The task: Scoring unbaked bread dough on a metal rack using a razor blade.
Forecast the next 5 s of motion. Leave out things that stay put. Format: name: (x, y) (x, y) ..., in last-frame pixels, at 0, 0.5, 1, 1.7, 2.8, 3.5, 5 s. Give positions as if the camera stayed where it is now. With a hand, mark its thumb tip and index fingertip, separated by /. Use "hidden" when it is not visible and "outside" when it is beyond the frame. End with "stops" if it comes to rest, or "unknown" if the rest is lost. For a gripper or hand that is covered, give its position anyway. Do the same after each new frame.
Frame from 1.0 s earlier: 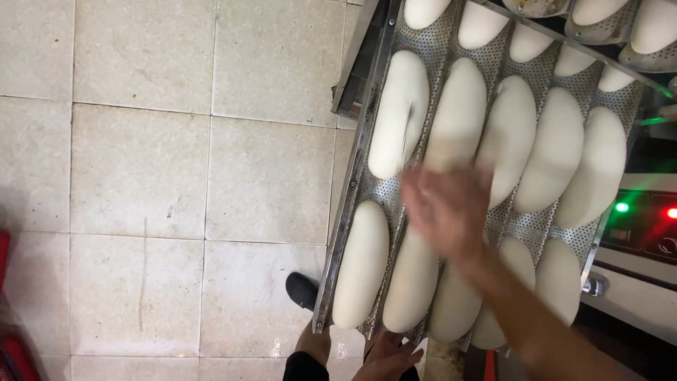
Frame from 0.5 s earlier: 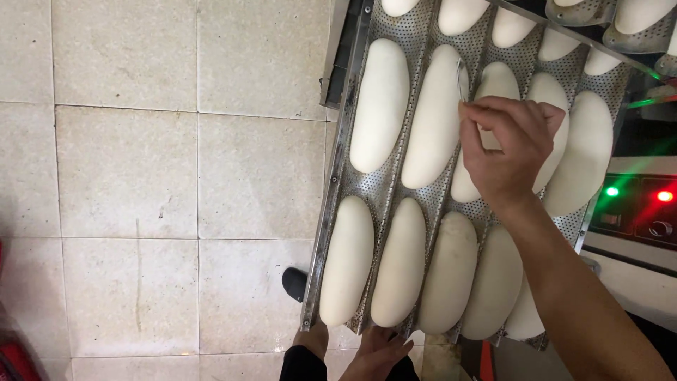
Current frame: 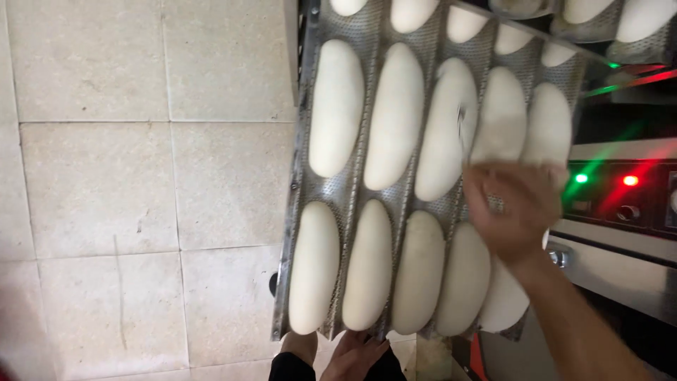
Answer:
razor blade on a thin handle: (462, 133) (445, 234) (518, 130) (550, 155) (345, 94) (365, 114) (396, 187)
perforated metal baguette tray with dough loaves: (436, 175) (438, 175) (424, 177) (384, 173) (445, 109) stops
left hand: (364, 348)/(369, 309) (357, 348)/(358, 308) (325, 352)/(329, 304) (313, 333)/(303, 311) (303, 331)/(300, 325) (291, 359)/(294, 347) (289, 366)/(289, 347)
right hand: (467, 176)/(475, 182) (482, 212)/(487, 207) (510, 189)/(514, 184) (551, 182)/(556, 183) (350, 129)/(356, 136) (378, 144)/(386, 149) (405, 203)/(411, 205)

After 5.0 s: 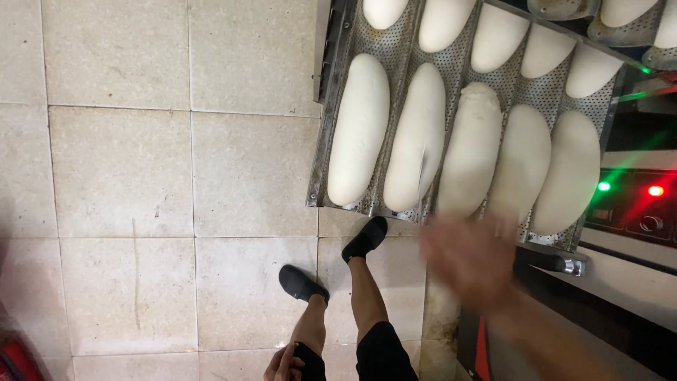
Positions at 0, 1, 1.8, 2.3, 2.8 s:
razor blade on a thin handle: (421, 180) (532, 163) (592, 173) (570, 291) (606, 308)
perforated metal baguette tray with dough loaves: (476, 108) (476, 108) (476, 108) (476, 108) (494, 119)
left hand: (292, 360)/(294, 342) (280, 358)/(279, 339) (275, 348)/(274, 336) (310, 312)/(314, 298) (423, 216)/(423, 201)
right hand: (429, 196)/(435, 198) (532, 202)/(540, 201) (592, 209)/(604, 207) (584, 296)/(586, 297) (620, 357)/(631, 352)

